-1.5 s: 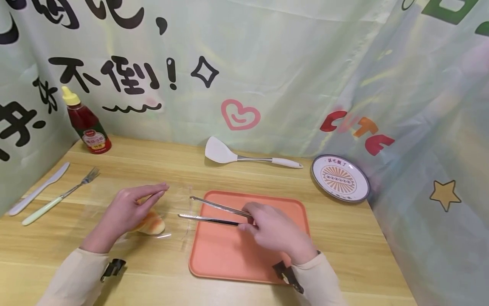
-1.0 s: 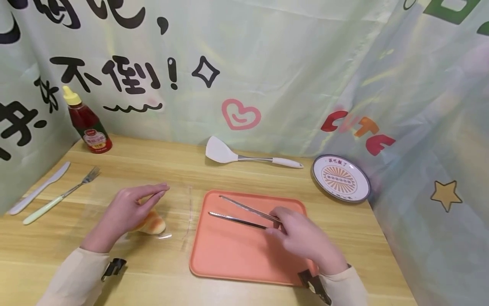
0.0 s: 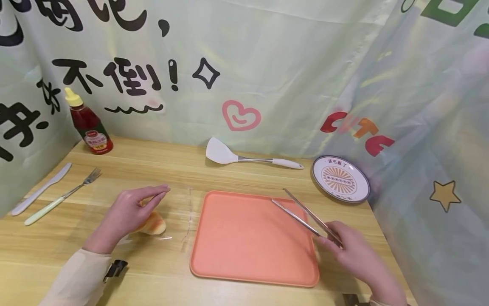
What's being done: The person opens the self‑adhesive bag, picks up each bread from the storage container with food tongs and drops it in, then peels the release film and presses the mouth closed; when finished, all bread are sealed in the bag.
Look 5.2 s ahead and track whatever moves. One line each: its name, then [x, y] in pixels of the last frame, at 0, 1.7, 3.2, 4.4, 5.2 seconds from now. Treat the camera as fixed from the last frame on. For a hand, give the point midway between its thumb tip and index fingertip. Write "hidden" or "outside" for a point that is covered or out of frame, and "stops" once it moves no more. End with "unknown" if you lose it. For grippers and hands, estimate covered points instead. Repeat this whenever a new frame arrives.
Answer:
metal food tongs: [318, 228] [357, 251] [366, 255] stops
right hand: [324, 237] [373, 268] [375, 254] [252, 228] [178, 248]

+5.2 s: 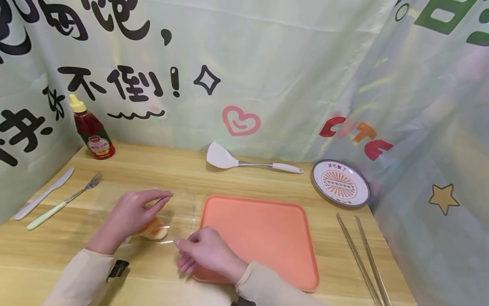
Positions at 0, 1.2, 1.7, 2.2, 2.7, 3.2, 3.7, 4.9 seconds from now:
clear plastic bag with bread: [146, 224] [146, 224] [149, 223] [160, 217] [176, 208] [208, 211] [219, 212] [231, 211]
thin clear release film strip: hidden hidden hidden hidden hidden hidden [232, 156] [246, 161]
left hand: [173, 199] [171, 199] [166, 193] [156, 186] [159, 181] [184, 192] [188, 187] [202, 192]
right hand: [179, 252] [162, 246] [165, 238] [176, 226] [198, 201] [233, 186] [254, 188] [277, 186]

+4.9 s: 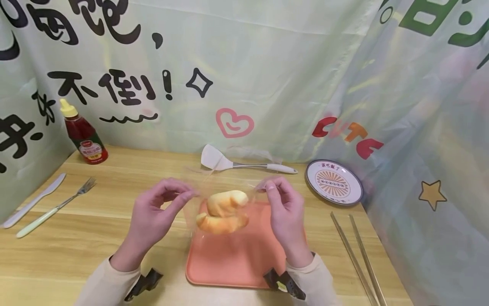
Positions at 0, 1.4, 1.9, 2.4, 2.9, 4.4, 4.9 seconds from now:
clear plastic bag with bread: [224, 212] [239, 215] [239, 219] [234, 223] [229, 231] [227, 229] [225, 231]
thin clear release film strip: [238, 162] [251, 166] [250, 169] [247, 166] stops
left hand: [194, 194] [201, 187] [206, 184] [211, 187] stops
right hand: [269, 186] [294, 188] [296, 192] [298, 188] [212, 182] [212, 182] [217, 181]

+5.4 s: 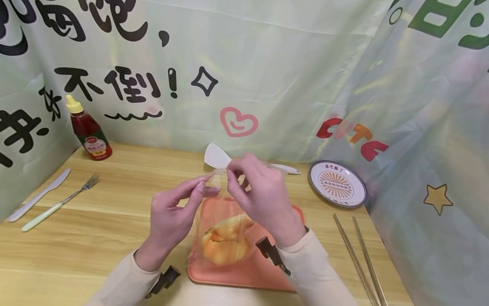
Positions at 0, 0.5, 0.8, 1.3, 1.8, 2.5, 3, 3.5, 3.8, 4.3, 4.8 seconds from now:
clear plastic bag with bread: [228, 229] [227, 230] [228, 229] [230, 222] [230, 219] [230, 218] [227, 217] stops
thin clear release film strip: [223, 172] [247, 165] [224, 174] [255, 161] [296, 152] [334, 158] [362, 165] [344, 195] [333, 221] [315, 239] [316, 235]
left hand: [211, 182] [212, 186] [212, 185] [206, 183] [199, 181] [193, 179] stops
right hand: [231, 174] [217, 181] [232, 172] [282, 150] [331, 138] [390, 141] [410, 149] [363, 180] [349, 202] [332, 215] [324, 208]

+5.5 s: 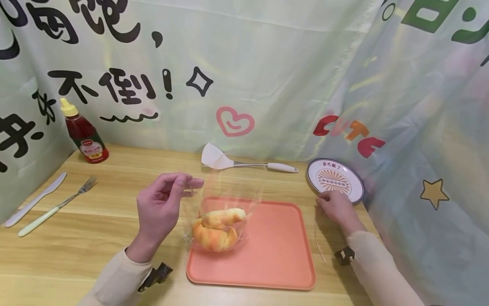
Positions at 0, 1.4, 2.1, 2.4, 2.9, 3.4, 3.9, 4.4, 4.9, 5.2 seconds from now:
clear plastic bag with bread: [221, 219] [221, 219] [226, 215] [234, 216] [239, 222] stops
left hand: [191, 180] [192, 180] [184, 177] [189, 176] [198, 180] [201, 182] [197, 187] [198, 188] [204, 184] [203, 186]
right hand: [324, 200] [268, 190] [272, 182] [282, 179] [291, 182] [296, 184] [299, 189] [302, 191] [298, 188] [297, 193]

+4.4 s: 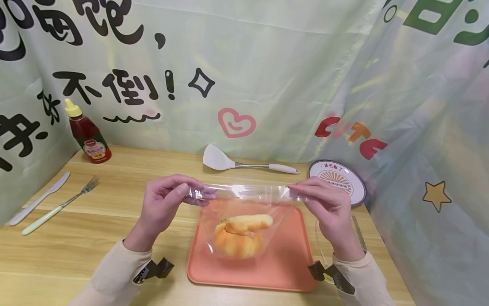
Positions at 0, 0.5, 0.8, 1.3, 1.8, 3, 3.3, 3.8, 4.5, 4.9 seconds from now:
left hand: [199, 188] [205, 184] [204, 186] [207, 187] [211, 189] [215, 196] [212, 195] [212, 194] [206, 193] [204, 191]
right hand: [303, 192] [299, 189] [298, 194] [301, 194] [298, 191] [229, 195] [241, 195] [258, 195] [270, 199] [275, 196]

